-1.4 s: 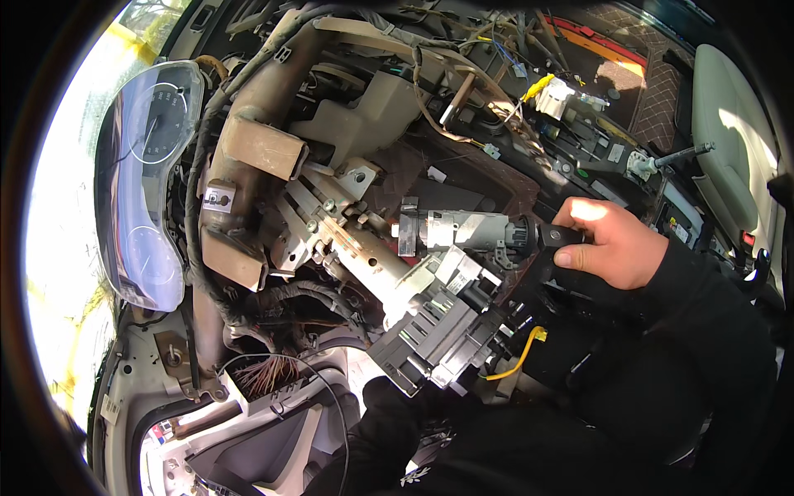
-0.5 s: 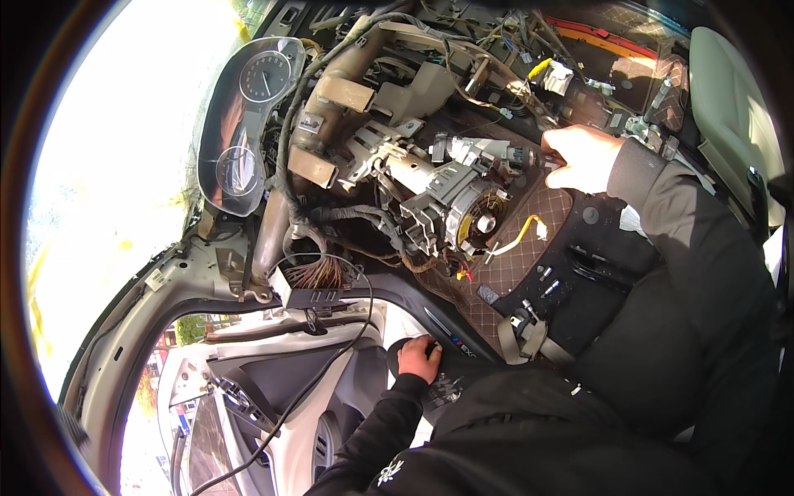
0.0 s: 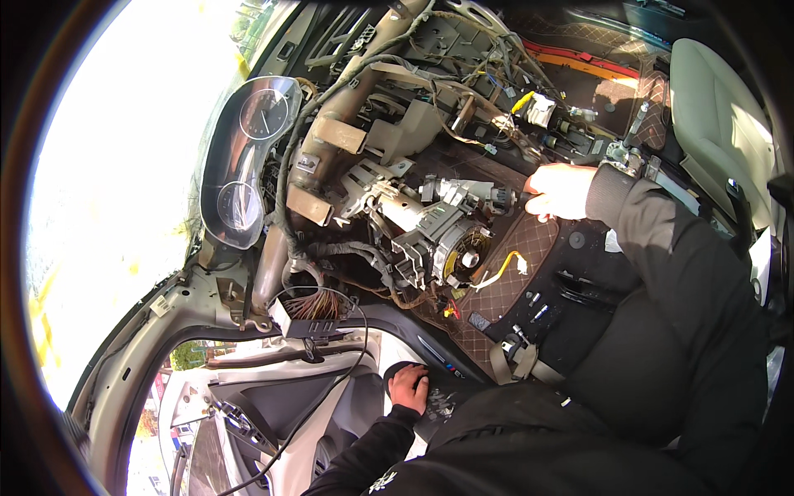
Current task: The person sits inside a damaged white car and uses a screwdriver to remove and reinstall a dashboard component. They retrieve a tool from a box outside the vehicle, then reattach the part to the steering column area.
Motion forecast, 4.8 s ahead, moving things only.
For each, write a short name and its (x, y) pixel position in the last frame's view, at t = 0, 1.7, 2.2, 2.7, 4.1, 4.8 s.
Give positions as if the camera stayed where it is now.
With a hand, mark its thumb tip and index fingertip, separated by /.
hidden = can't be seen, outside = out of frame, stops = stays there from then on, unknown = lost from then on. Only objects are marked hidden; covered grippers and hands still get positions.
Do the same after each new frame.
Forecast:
white tissue: (612, 241) (612, 241) (612, 241) (612, 241) (522, 349) (428, 370)
left hand: (426, 379)/(426, 372) (420, 379)/(422, 372) (419, 380)/(422, 371) (420, 379)/(423, 371) (522, 336)/(536, 328) (416, 374)/(411, 377)
right hand: (529, 210)/(541, 210) (622, 75)/(632, 78) (641, 87)/(649, 95) (655, 268)/(649, 257) (533, 346)/(532, 334) (570, 337)/(571, 303)

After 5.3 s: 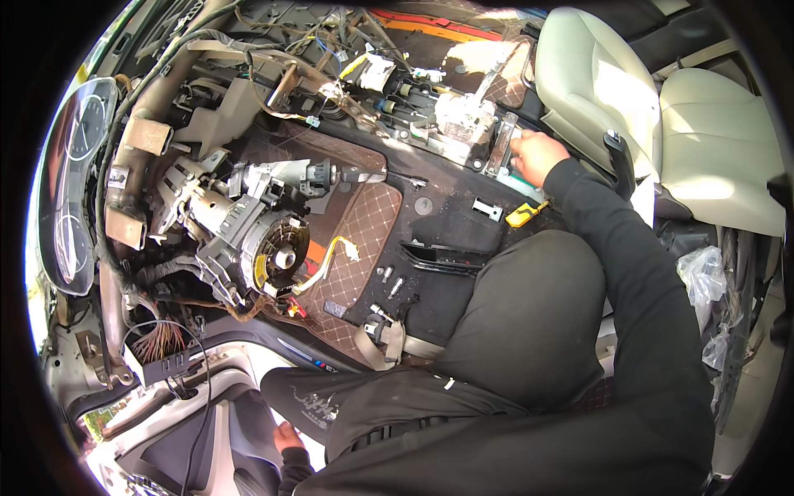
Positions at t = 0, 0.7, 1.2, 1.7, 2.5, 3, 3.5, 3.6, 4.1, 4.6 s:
left hand: (289, 424)/(287, 423) (281, 388)/(265, 388) (280, 388)/(264, 388) (281, 388)/(264, 387) (281, 387)/(264, 387) (282, 386)/(265, 387) (282, 387)/(265, 387) (282, 387)/(265, 387) (281, 385)/(265, 379) (299, 362)/(294, 356)
right hand: (516, 158)/(517, 150) (511, 170)/(505, 155) (513, 173)/(507, 150) (511, 173)/(507, 150) (509, 173)/(505, 155) (510, 169)/(506, 156) (513, 171)/(506, 156) (512, 170)/(506, 158) (515, 176)/(513, 167) (560, 325)/(562, 321)

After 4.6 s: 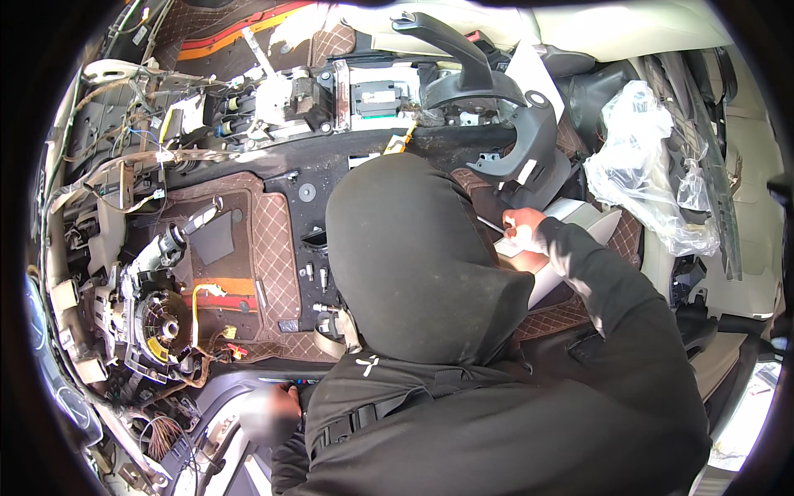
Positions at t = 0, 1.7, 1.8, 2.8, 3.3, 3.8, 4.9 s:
beige glove box: (556, 248) (584, 303) (583, 306) (544, 293) (599, 310) stops
dark gray steering column cover: (527, 151) (527, 151) (527, 151) (527, 151) (527, 151) (531, 154) (530, 195)
right hand: (505, 233)/(507, 228) (561, 261)/(561, 254) (566, 260)/(567, 252) (595, 224)/(599, 223) (578, 203)/(582, 201) (523, 226)/(532, 218) (541, 176)/(535, 155)

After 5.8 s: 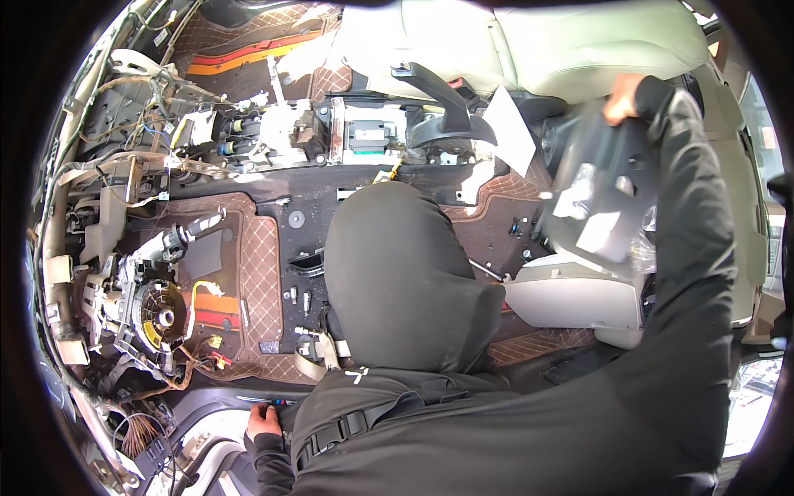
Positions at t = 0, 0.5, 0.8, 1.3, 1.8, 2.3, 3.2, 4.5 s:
dark gray steering column cover: (598, 186) (678, 106) (678, 162) stops
long black dashboard trim panel: (308, 263) (308, 263) (308, 263) (308, 263) (308, 263) (308, 263) (308, 263) (346, 255)
left hand: (270, 407)/(266, 405) (269, 407)/(266, 406) (271, 409)/(267, 408) (274, 409)/(270, 410) (275, 409)/(270, 409) (327, 239)/(322, 224) (383, 171)/(393, 157) (328, 196)/(328, 186)
right hand: (614, 122)/(621, 116) (673, 155)/(678, 146) (516, 159)/(515, 156) (392, 156)/(400, 149) (395, 157)/(398, 152) (388, 169)/(393, 161) (388, 185)/(392, 177) (374, 255)/(378, 248)

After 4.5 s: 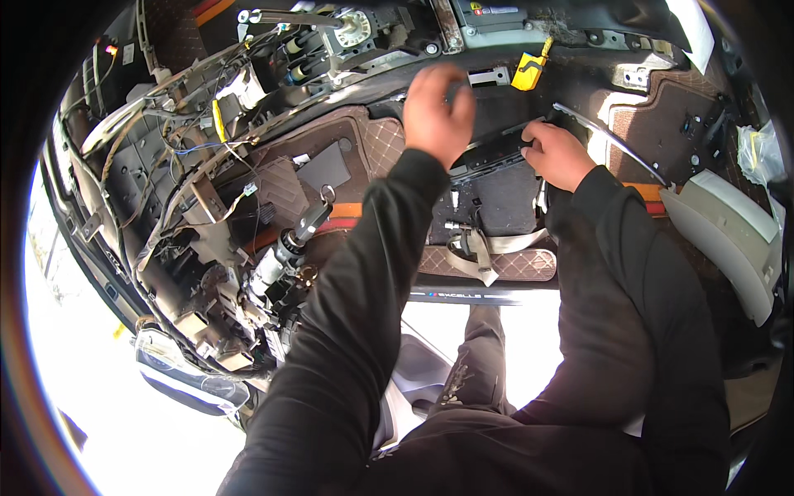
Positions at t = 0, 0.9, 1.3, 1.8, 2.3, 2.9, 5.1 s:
left hand: (457, 95)/(452, 81) (441, 199)/(434, 193) (451, 180)/(428, 165) (429, 169)/(424, 159) (424, 166)/(434, 163) (465, 227)/(466, 223) (403, 339)/(404, 334)
right hand: (528, 152)/(530, 141) (534, 160)/(527, 144) (544, 141)/(543, 138) (555, 160)/(554, 148) (563, 188)/(561, 180) unknown

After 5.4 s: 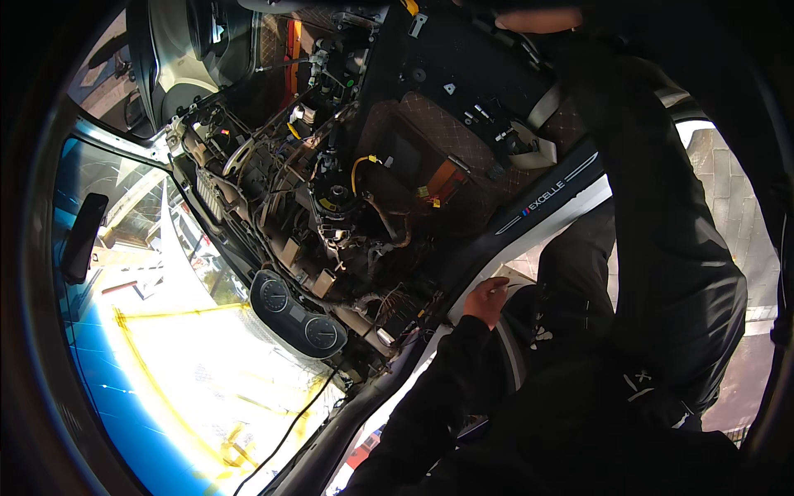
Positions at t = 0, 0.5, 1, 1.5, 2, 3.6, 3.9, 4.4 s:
left hand: (504, 287)/(506, 282) (473, 328)/(473, 318) (455, 352)/(459, 340) (464, 304)/(460, 288) (532, 238)/(531, 217) unknown
right hand: (502, 16)/(471, 0) (507, 66)/(464, 48) unknown

